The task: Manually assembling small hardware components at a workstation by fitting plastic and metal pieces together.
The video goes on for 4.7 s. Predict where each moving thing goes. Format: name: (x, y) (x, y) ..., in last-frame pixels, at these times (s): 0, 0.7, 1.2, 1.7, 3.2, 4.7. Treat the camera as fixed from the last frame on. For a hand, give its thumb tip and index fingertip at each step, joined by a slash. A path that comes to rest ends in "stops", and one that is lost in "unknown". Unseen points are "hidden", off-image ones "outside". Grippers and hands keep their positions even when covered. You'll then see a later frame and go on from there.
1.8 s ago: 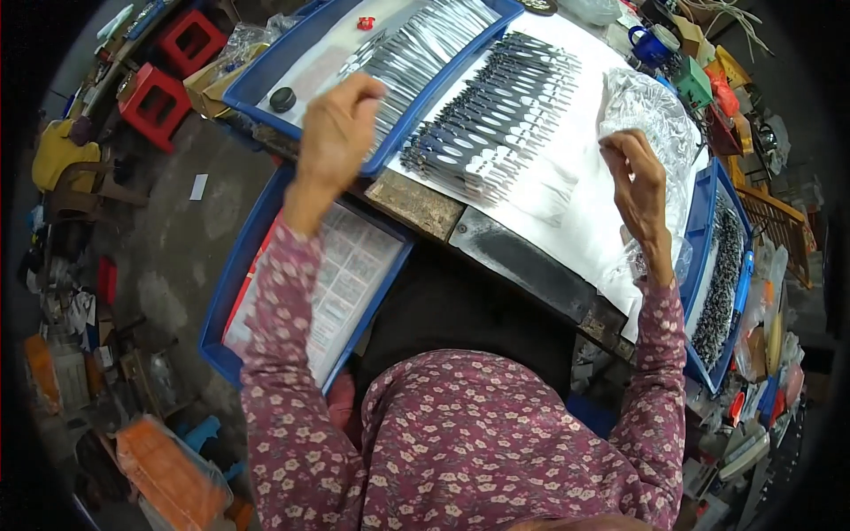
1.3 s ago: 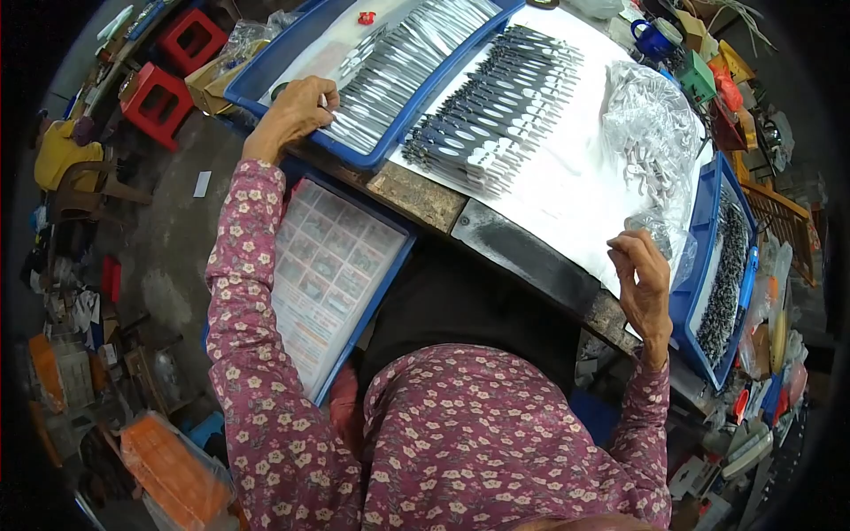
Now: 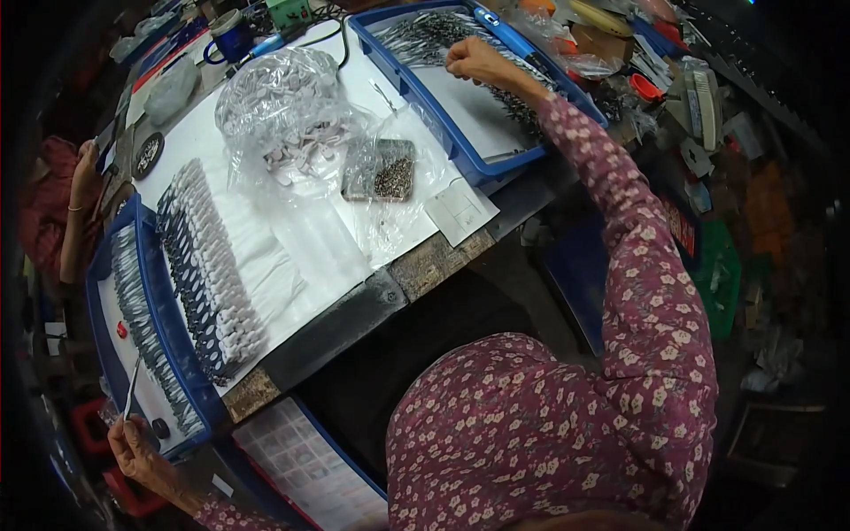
silver compass leg with needle tip: (131, 389) (195, 373) (227, 353) (237, 353) (257, 374) (354, 328)
left hand: (125, 426)/(127, 418) (155, 392)/(158, 379) (184, 364)/(187, 357) (193, 363)/(195, 359) (217, 386)/(215, 378) (321, 299)/(330, 300)
right hand: (443, 70)/(446, 73) (426, 62)/(420, 57) (424, 63)/(417, 55) (422, 66)/(411, 57) (424, 62)/(417, 55) (339, 316)/(314, 287)

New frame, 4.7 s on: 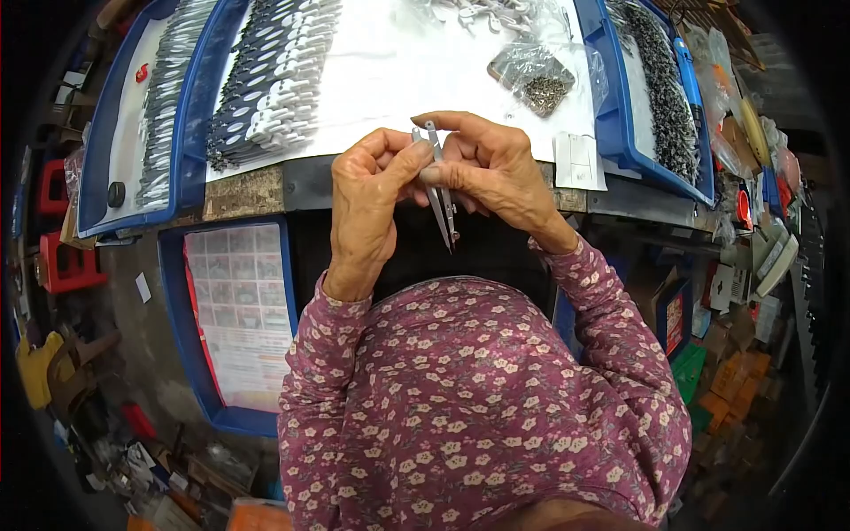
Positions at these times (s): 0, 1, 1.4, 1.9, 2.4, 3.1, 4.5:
silver compass leg with needle tip: (432, 194) (432, 195) (435, 206) (447, 121) (471, 156) (399, 175) (444, 168)
silver compass leg with lead clamp: (444, 189) (442, 195) (443, 204) (453, 119) (476, 152) hidden (449, 161)
left hand: (423, 140)/(425, 149) (429, 145)/(429, 155) (442, 156)/(445, 163) (456, 129)/(452, 133) (465, 163)/(455, 155) (476, 183)/(470, 185) (444, 175)/(438, 163)
right hand: (430, 169)/(418, 124) (442, 153)/(422, 128) (454, 147)/(438, 139) (460, 119)/(453, 111) (484, 15)/(466, 3) (478, 16)/(479, 9) (484, 150)/(474, 133)

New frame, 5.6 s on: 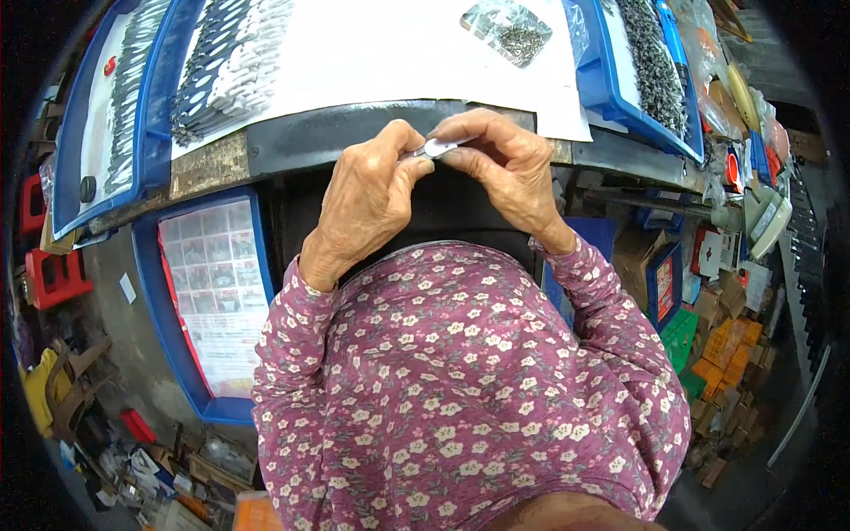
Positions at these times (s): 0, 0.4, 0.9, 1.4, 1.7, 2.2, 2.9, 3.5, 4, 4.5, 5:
silver compass leg with needle tip: (413, 154) (334, 232) (362, 229) (360, 228) (376, 187) (379, 166) (328, 265) hidden hidden hidden hidden
white plastic compass head: (440, 147) (446, 213) (456, 224) (464, 233) (457, 239) (445, 249) (427, 264) (424, 270) (425, 270) (425, 264) (427, 258)
left hand: (418, 161)/(413, 153) (423, 224)/(419, 214) (443, 238)/(435, 235) (439, 237)/(429, 235) (451, 213)/(442, 210) (458, 204)/(452, 196) (412, 273)/(413, 257) (420, 278)/(416, 267) (421, 277)/(415, 268) (413, 273)/(412, 267) (410, 267)/(410, 263)
right hand: (451, 154)/(441, 134) (451, 219)/(441, 201) (465, 231)/(456, 222) (459, 239)/(453, 223) (466, 219)/(463, 203) (476, 210)/(475, 193) (434, 272)/(427, 255) (433, 275)/(437, 269) (437, 272)/(435, 266) (431, 273)/(424, 257) (432, 271)/(421, 251)

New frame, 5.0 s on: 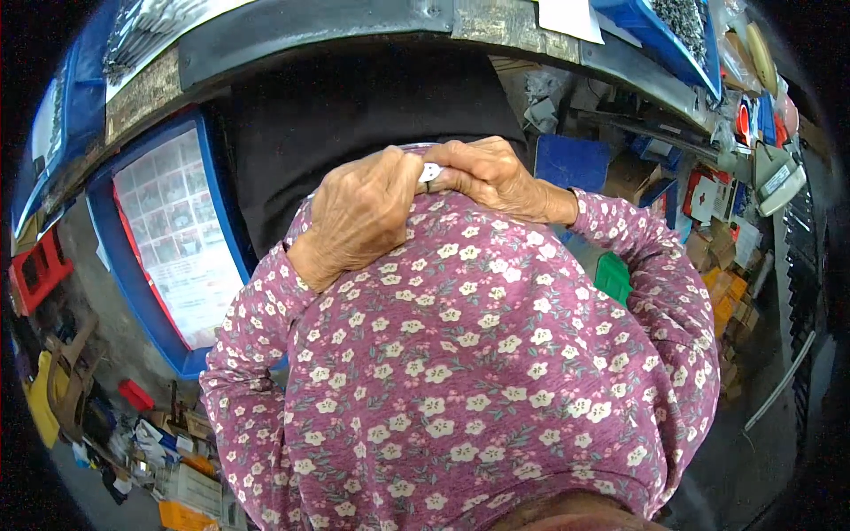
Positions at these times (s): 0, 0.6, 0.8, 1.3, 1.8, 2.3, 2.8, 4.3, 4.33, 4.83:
silver compass leg with needle tip: hidden (377, 99) (371, 76) hidden hidden hidden hidden hidden hidden hidden
silver compass leg with lead clamp: hidden (380, 103) (376, 81) hidden hidden hidden hidden hidden hidden hidden
white plastic compass head: (429, 173) (412, 87) (418, 52) (435, 32) outside outside outside outside outside outside
left hand: (407, 185)/(407, 180) (397, 103)/(396, 92) (403, 74)/(397, 65) (425, 53)/(417, 46) outside outside outside outside outside outside
right hand: (436, 188)/(422, 165) outside outside outside outside outside outside outside stops

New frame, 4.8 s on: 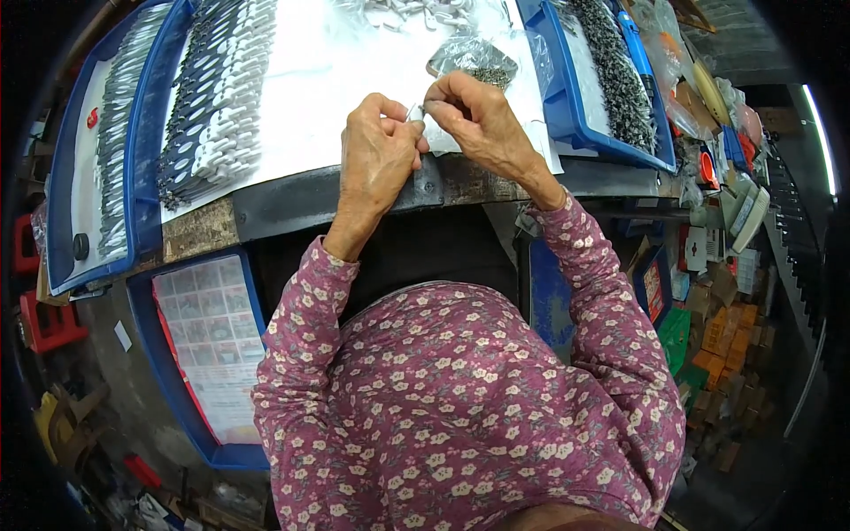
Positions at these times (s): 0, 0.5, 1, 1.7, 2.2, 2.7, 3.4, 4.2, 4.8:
silver compass leg with needle tip: hidden hidden hidden hidden (400, 154) (361, 92) (310, 19) outside hidden
silver compass leg with lead clamp: hidden hidden hidden hidden (404, 155) (364, 94) (312, 21) (224, 0) hidden
white plastic compass head: (413, 114) (415, 113) (411, 117) (412, 121) (424, 126) (398, 134) (361, 0) outside hidden
left hand: (418, 125)/(408, 124) (413, 123)/(404, 121) (411, 128)/(404, 124) (422, 116)/(410, 132) (419, 120)/(416, 141) (401, 131)/(394, 135) (348, 106)/(340, 54) (362, 144)/(357, 106) (330, 158)/(333, 121)
right hand: (432, 106)/(436, 108) (430, 104)/(437, 105) (439, 94)/(424, 96) (425, 107)/(410, 114) (435, 109)/(421, 113) (412, 134)/(392, 122) (371, 3)/outside outside outside

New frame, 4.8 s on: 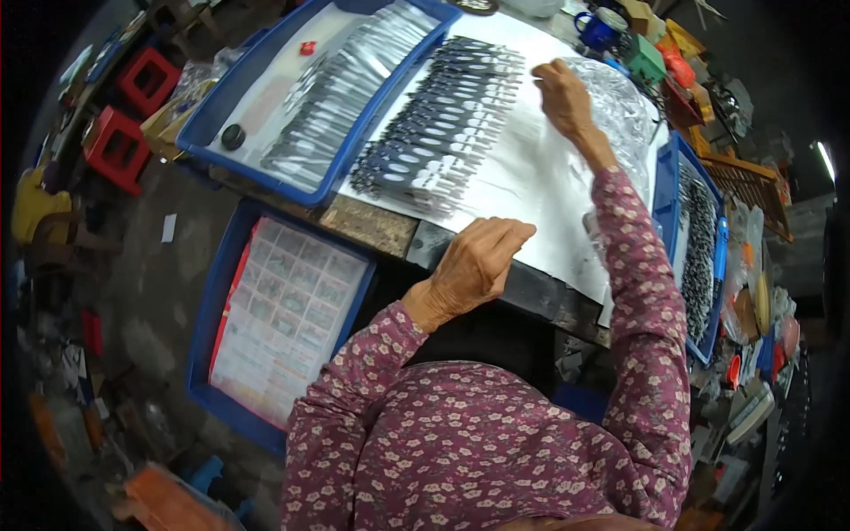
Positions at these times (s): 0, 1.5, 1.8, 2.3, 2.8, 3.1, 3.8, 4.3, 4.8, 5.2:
silver compass leg with needle tip: hidden hidden hidden (286, 123) (276, 102) (325, 98) (453, 219) (546, 270) (540, 293) (541, 292)
silver compass leg with lead clamp: hidden hidden hidden hidden hidden hidden (719, 182) (572, 264) (548, 293) (548, 293)
left hand: (501, 245)/(523, 224) (299, 123)/(311, 103) (290, 121)/(299, 106) (273, 124)/(271, 121) (245, 110)/(242, 117) (287, 96)/(287, 101) (438, 160)/(437, 164) (557, 251)/(552, 248) (556, 256)/(549, 259) (557, 254)/(549, 261)
right hand: (538, 81)/(534, 75) (581, 297)/(578, 286) (595, 297)/(599, 287) (681, 230)/(678, 224) (667, 205)/(669, 197) (667, 205)/(668, 202) (710, 188)/(709, 190) (568, 271)/(569, 256) (551, 281)/(551, 250) (553, 278)/(552, 246)

